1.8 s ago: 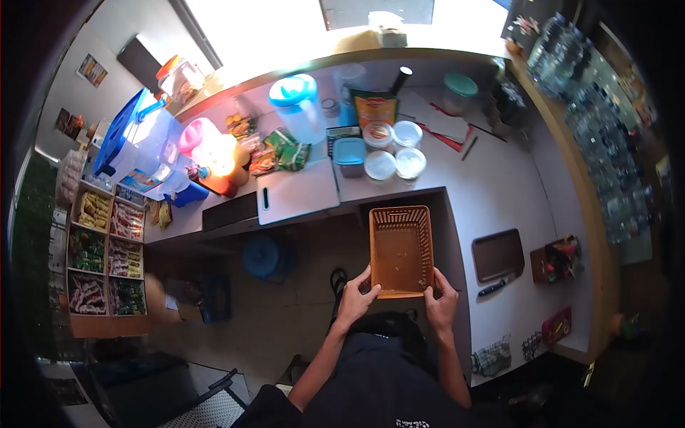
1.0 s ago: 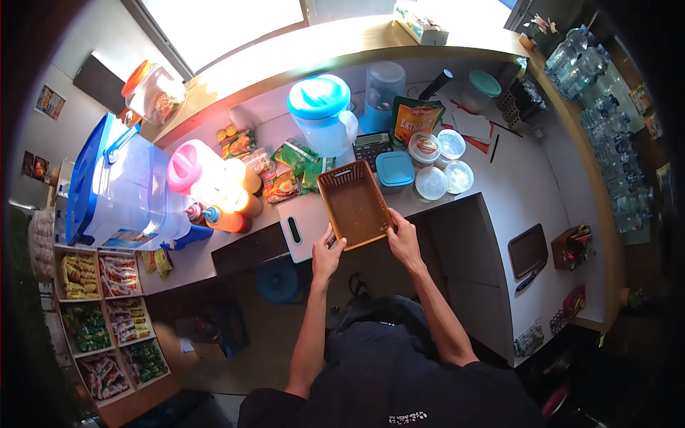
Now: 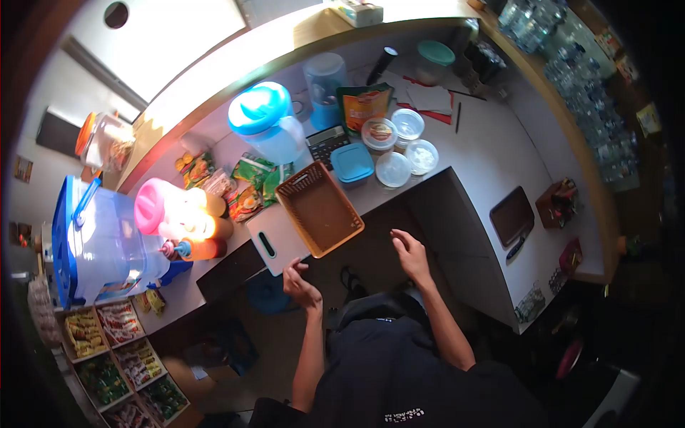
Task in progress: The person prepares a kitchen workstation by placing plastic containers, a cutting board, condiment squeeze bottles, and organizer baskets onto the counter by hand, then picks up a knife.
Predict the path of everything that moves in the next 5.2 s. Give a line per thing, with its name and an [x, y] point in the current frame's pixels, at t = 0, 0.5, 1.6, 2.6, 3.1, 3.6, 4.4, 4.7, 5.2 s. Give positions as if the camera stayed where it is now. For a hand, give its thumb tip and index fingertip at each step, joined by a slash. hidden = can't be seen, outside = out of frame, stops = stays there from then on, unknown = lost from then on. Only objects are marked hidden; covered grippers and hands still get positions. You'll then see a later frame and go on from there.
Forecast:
black wire basket with stapler: [558, 279] [558, 279] [563, 281] [488, 239] [348, 232] [233, 195] [237, 189] stops
left hand: [289, 270]/[299, 262] [444, 256]/[444, 261] [564, 278]/[561, 272] [482, 263]/[475, 248] [334, 270]/[322, 253] [223, 216]/[218, 207] [261, 260]/[262, 255] [345, 292]/[349, 291] [499, 255]/[498, 252]
right hand: [397, 240]/[396, 231] [513, 283]/[509, 279] [563, 297]/[565, 293] [507, 252]/[504, 240] [387, 251]/[382, 223] [251, 197]/[249, 189] [348, 168]/[333, 167] [500, 233]/[492, 233] [568, 278]/[564, 277]

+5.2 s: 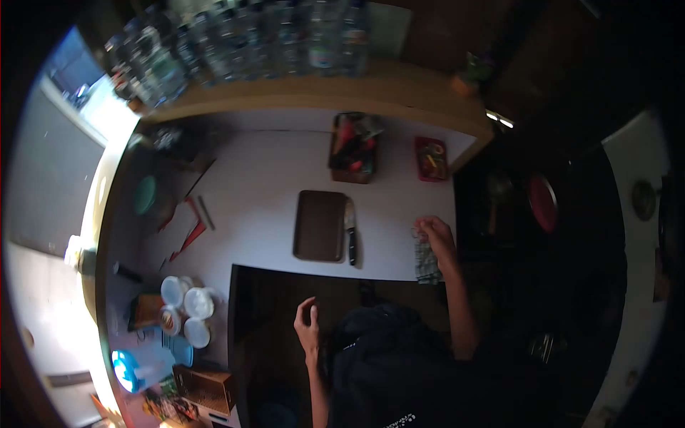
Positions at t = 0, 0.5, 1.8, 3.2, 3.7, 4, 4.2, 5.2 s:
pink tray of sachets and tape: [431, 159] [431, 159] [330, 277] outside outside [208, 422] [203, 416] [196, 415]
left hand: [314, 306]/[315, 300] [417, 196]/[414, 193] [343, 312]/[319, 301] outside outside outside outside/[213, 424] outside/[213, 422]
right hand: [422, 221]/[418, 223] [448, 180]/[448, 179] [368, 277]/[359, 274] outside outside/[220, 420] outside/[215, 413] [214, 424]/[214, 410] outside/[220, 424]

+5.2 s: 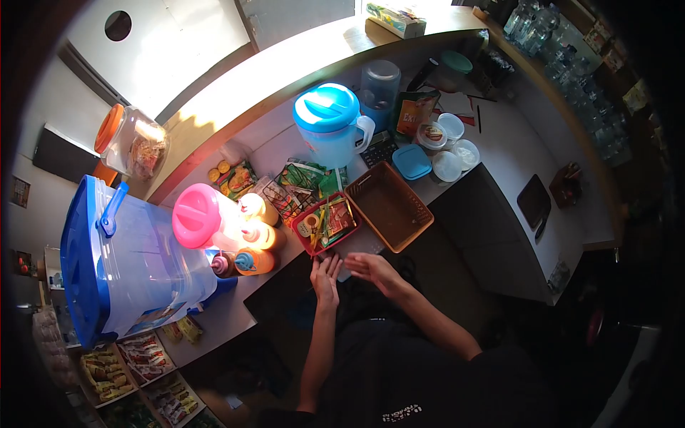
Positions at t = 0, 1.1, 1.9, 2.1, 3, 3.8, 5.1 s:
brown basket of scissors and tools: [566, 185] [566, 185] [565, 188] [565, 187] [571, 222] [509, 230] [305, 308]
left hand: [325, 260]/[318, 251] [501, 244]/[498, 249] [560, 175]/[557, 175] [562, 176]/[559, 174] [572, 217]/[570, 216] [527, 263]/[524, 264] [331, 331]/[331, 331]
right hand: [358, 257]/[349, 256] [543, 263]/[535, 258] [575, 203]/[573, 204] [576, 202]/[574, 203] [584, 236]/[584, 232] [552, 238]/[549, 220] [310, 294]/[294, 292]

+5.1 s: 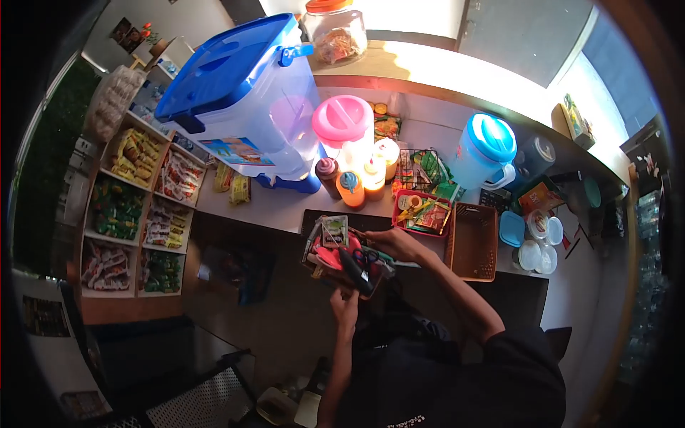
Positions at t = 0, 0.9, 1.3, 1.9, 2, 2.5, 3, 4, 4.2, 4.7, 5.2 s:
brown basket of scissors and tools: [347, 257] [350, 224] [351, 224] [351, 221] [351, 218] stops
left hand: [355, 288]/[354, 288] [362, 251]/[366, 254] [337, 246]/[329, 242] [336, 241]/[328, 234] [336, 238]/[327, 231] [336, 237]/[322, 228] [329, 298]/[324, 300] [418, 321]/[413, 312] [438, 325]/[433, 320] [510, 324]/[502, 326] [545, 370]/[541, 366]
right hand: [375, 246]/[364, 234] [374, 207]/[372, 199] [393, 194]/[395, 188] [377, 251]/[380, 241] [377, 247]/[379, 238] [378, 246]/[379, 237] [432, 306]/[430, 308] [432, 402]/[429, 400] [445, 399]/[442, 397] [522, 378]/[520, 380] [535, 368]/[531, 374]

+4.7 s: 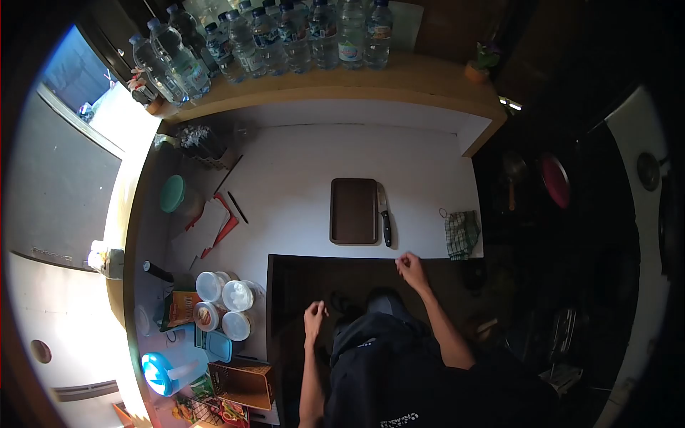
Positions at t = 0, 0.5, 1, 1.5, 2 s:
black-handled kitchen knife: [384, 215] [385, 209] [344, 189] [256, 298] [231, 412]
left hand: [323, 302]/[328, 307] [384, 230]/[380, 231] [353, 220]/[345, 215] [298, 320]/[283, 316] [267, 421]/[259, 419]
right hand: [395, 261]/[398, 263] [387, 230]/[396, 230] [354, 214]/[352, 210] [285, 315]/[278, 308] [260, 420]/[246, 413]

